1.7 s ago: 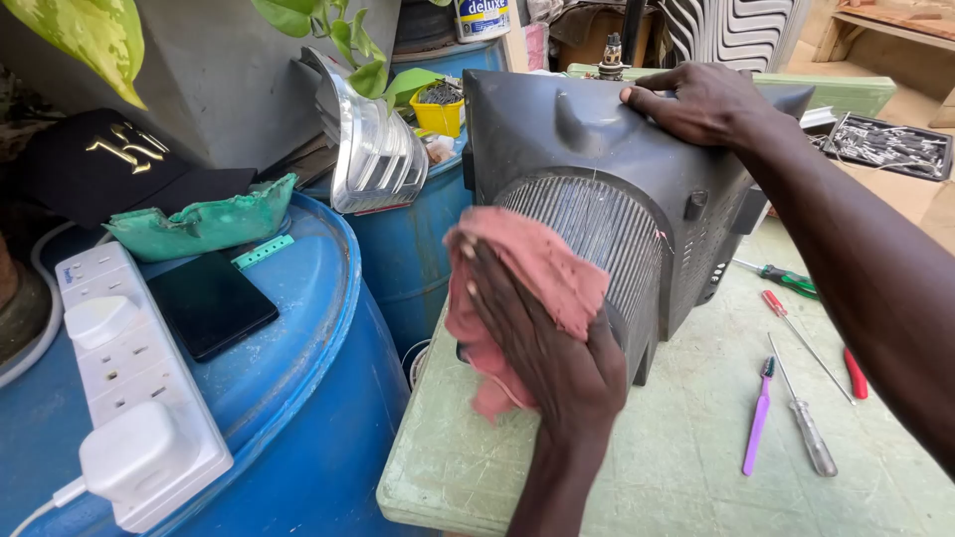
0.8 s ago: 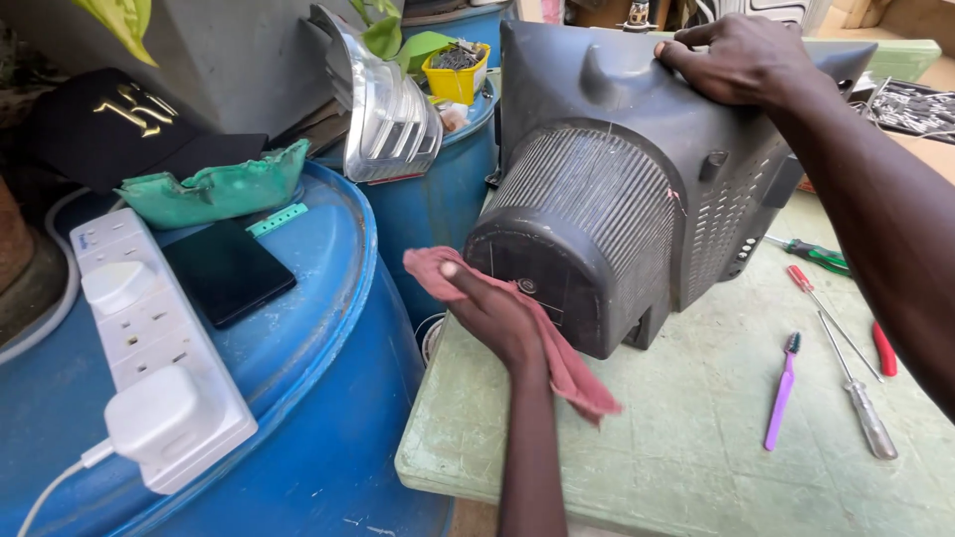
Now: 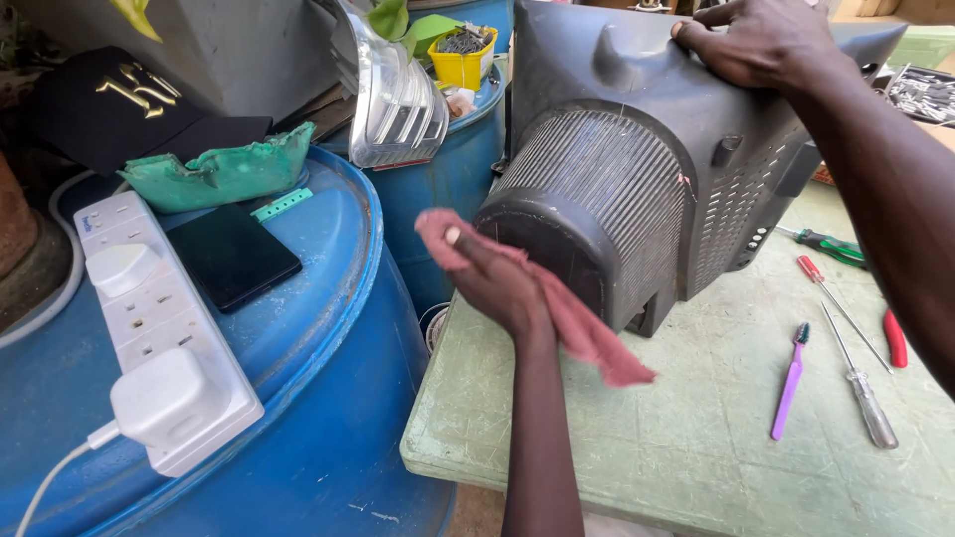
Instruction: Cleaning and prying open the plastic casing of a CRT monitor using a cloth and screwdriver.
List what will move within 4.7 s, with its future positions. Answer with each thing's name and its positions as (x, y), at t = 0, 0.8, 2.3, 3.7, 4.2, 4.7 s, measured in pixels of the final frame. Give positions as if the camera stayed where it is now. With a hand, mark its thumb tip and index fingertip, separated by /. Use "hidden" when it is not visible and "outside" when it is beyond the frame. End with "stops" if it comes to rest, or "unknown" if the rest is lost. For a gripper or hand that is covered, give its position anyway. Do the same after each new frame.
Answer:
black plastic CRT monitor casing: (649, 164) (646, 182) (650, 194) (628, 199) (621, 212) (615, 223)
pink cleaning cloth: (555, 306) (561, 349) (582, 198) (467, 330) (635, 339) (835, 349)
left hand: (452, 229)/(470, 217) (483, 298)/(524, 269) (596, 224)/(601, 184) (450, 360)/(465, 329) unknown
right hand: (678, 29)/(700, 20) (680, 40)/(701, 27) (745, 106)/(729, 132) (730, 402)/(759, 306) (793, 374)/(849, 302) (881, 318)/(882, 303)

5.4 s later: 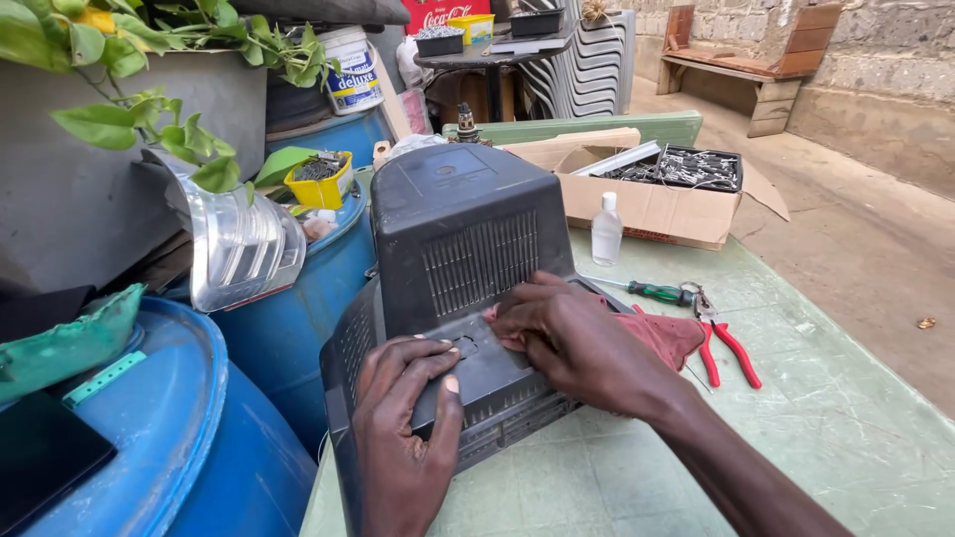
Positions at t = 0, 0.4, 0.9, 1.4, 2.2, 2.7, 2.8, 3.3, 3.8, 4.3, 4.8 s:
pink cleaning cloth: (649, 337) (642, 396) (609, 407) (602, 410) (615, 407) (652, 385) (647, 390) (610, 413) (628, 387) (621, 401) (631, 373)
left hand: (448, 388)/(454, 362) (443, 385)/(453, 364) (444, 386)/(454, 362) (445, 384)/(454, 363) (443, 382)/(451, 360) (443, 384)/(452, 358) (444, 384)/(452, 358) (484, 388)/(455, 357) (506, 399)/(460, 358) stops
right hand: (527, 340)/(501, 326) (542, 328)/(510, 329) (503, 332)/(489, 317) (510, 332)/(500, 324) (535, 328)/(529, 340) (562, 288)/(549, 282) (545, 311)/(536, 297) (554, 322)/(568, 315) (573, 311)/(543, 289) (594, 321)/(576, 313) (596, 309)/(574, 282)

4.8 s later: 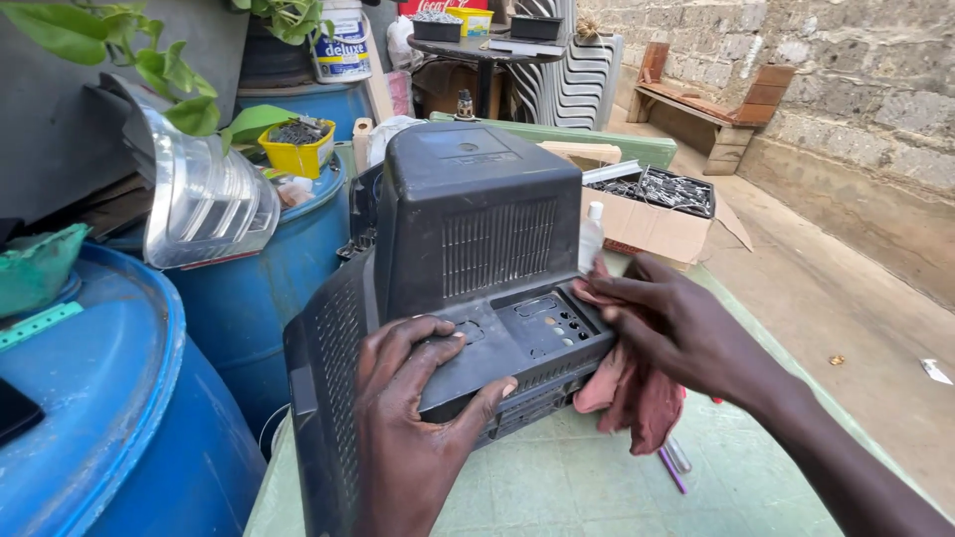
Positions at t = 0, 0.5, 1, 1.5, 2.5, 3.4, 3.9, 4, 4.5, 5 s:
black plastic CRT monitor casing: (463, 295) (465, 296) (466, 294) (463, 295) (458, 299) (466, 297) (470, 291) (470, 283) (483, 280) (494, 281)
pink cleaning cloth: (634, 380) (627, 387) (642, 387) (641, 389) (641, 394) (697, 365) (656, 343) (654, 331) (625, 382) (625, 375)
left hand: (508, 395)/(466, 350) (501, 395)/(465, 353) (502, 395)/(464, 354) (501, 395)/(462, 350) (494, 393)/(457, 352) (495, 393)/(460, 355) (497, 388)/(459, 345) (502, 377)/(464, 332) (574, 319)/(568, 288) (577, 308)/(570, 277)
right hand: (607, 315)/(584, 286) (593, 302)/(582, 282) (581, 292)/(565, 284) (629, 306)/(618, 302) (641, 323)/(610, 311) (709, 307)/(685, 279) (644, 264)/(634, 249) (624, 273)/(616, 259) (682, 336)/(680, 339) (651, 374)/(657, 373)

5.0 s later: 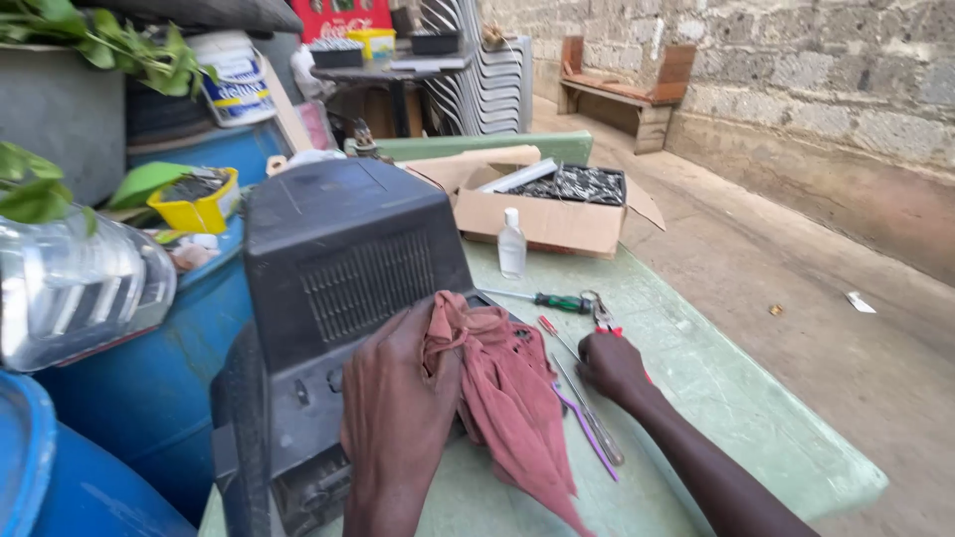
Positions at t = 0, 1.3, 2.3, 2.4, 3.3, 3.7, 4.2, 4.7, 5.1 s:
black plastic CRT monitor casing: (358, 321) (346, 327) (331, 344) (338, 348) (335, 343) (345, 338) stops
pink cleaning cloth: (507, 391) (497, 421) (485, 428) (485, 431) (510, 391) (527, 371) (531, 371) (527, 377) (527, 380)
red-handled screwdriver: (563, 342) (619, 413) (530, 384) (535, 393) (648, 395) (631, 383) (618, 344) (598, 317) (596, 339)
left hand: (450, 332)/(440, 301) (454, 392)/(454, 359) (448, 421)/(433, 373) (445, 420)/(432, 373) (473, 419)/(482, 378) (506, 400)/(500, 353) (509, 391)/(496, 346) (510, 400)/(497, 346) (520, 403)/(500, 345)
right hand: (582, 363)/(588, 361) (518, 383)/(499, 362) (469, 363)/(467, 350) (470, 366)/(467, 352) (544, 350)/(522, 333) (547, 338)/(525, 315) (534, 328)/(522, 313) (519, 315)/(512, 311) (522, 326)/(514, 318)

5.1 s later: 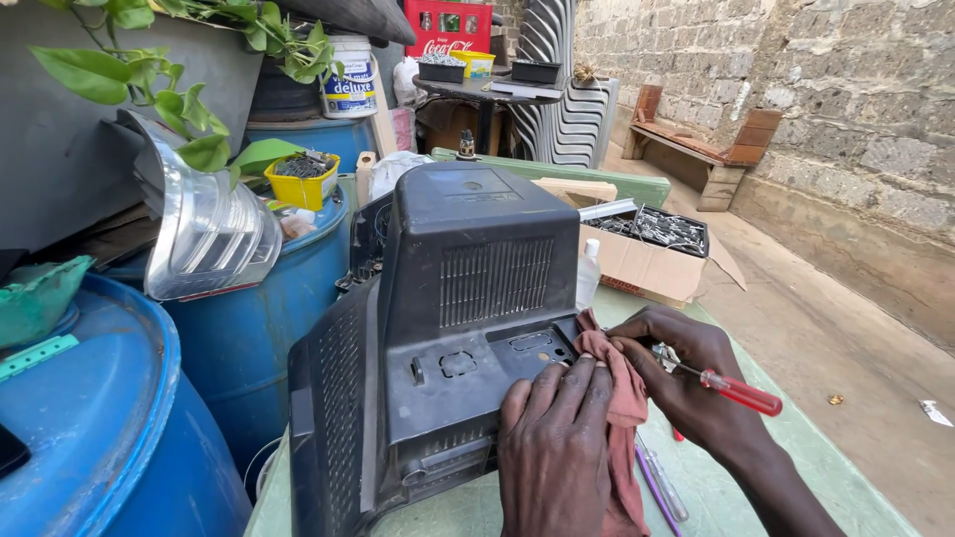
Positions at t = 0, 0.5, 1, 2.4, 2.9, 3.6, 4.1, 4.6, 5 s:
black plastic CRT monitor casing: (455, 331) (455, 330) (462, 327) (481, 332) (461, 321) (479, 307) stops
pink cleaning cloth: (621, 403) (660, 425) (656, 434) (654, 425) (627, 412) (592, 391) (588, 395) (566, 391) (571, 374)
red-handled screwdriver: (701, 377) (739, 352) (738, 301) (603, 380) (599, 313) (589, 310) (820, 320) (640, 370) (616, 405)
left hand: (612, 424)/(602, 364) (647, 471)/(644, 427) (630, 467)/(625, 418) (478, 436)/(452, 368) (440, 430)/(420, 367) (517, 369)/(500, 320) (499, 340)/(491, 328) (483, 348)/(484, 335) (453, 366)/(441, 315)
right hand: (622, 350)/(613, 341) (635, 337)/(653, 354) (639, 293)/(640, 350) (599, 378)/(564, 350) (592, 337)/(576, 314) (546, 318)/(523, 294) (899, 244)/(778, 291) (638, 350)/(628, 381) (576, 385)/(554, 374)

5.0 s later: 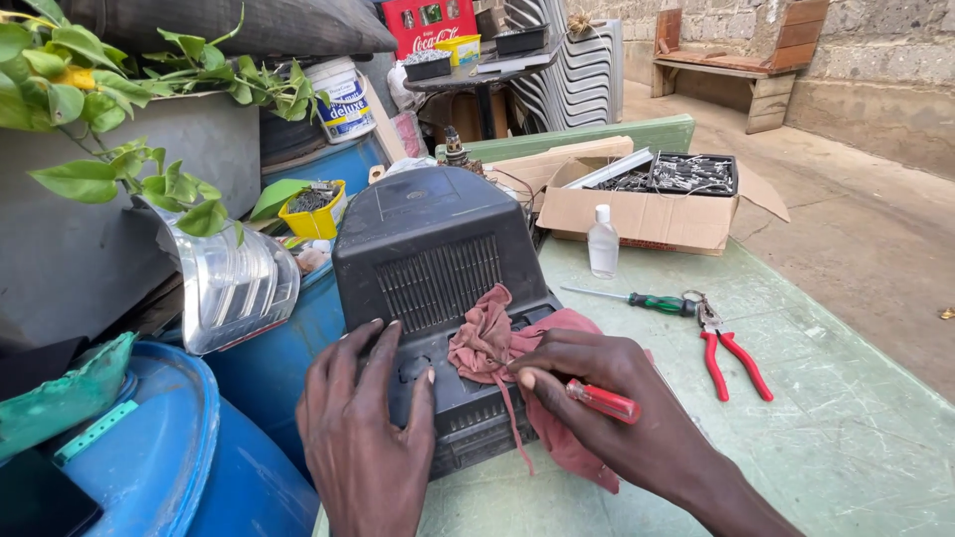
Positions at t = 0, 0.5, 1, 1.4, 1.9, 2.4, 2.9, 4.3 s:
pink cleaning cloth: (525, 365) (513, 366) (522, 378) (554, 391) (540, 387) (538, 402) (540, 400) (577, 438)
red-handled screwdriver: (575, 389) (553, 373) (552, 354) (567, 328) (543, 276) (540, 254) (547, 255) (523, 276)
left hand: (421, 373)/(400, 327) (410, 397)/(412, 365) (403, 392)/(407, 359) (402, 393)/(406, 362) (402, 393)/(407, 363) (405, 392)/(409, 359) stops
right hand: (526, 377)/(513, 367) (512, 373)/(504, 378) (510, 353)/(495, 345) (515, 329)/(503, 342) (497, 263)/(475, 299) (505, 255)/(495, 248) (501, 267)/(493, 259) (494, 285)/(485, 311)

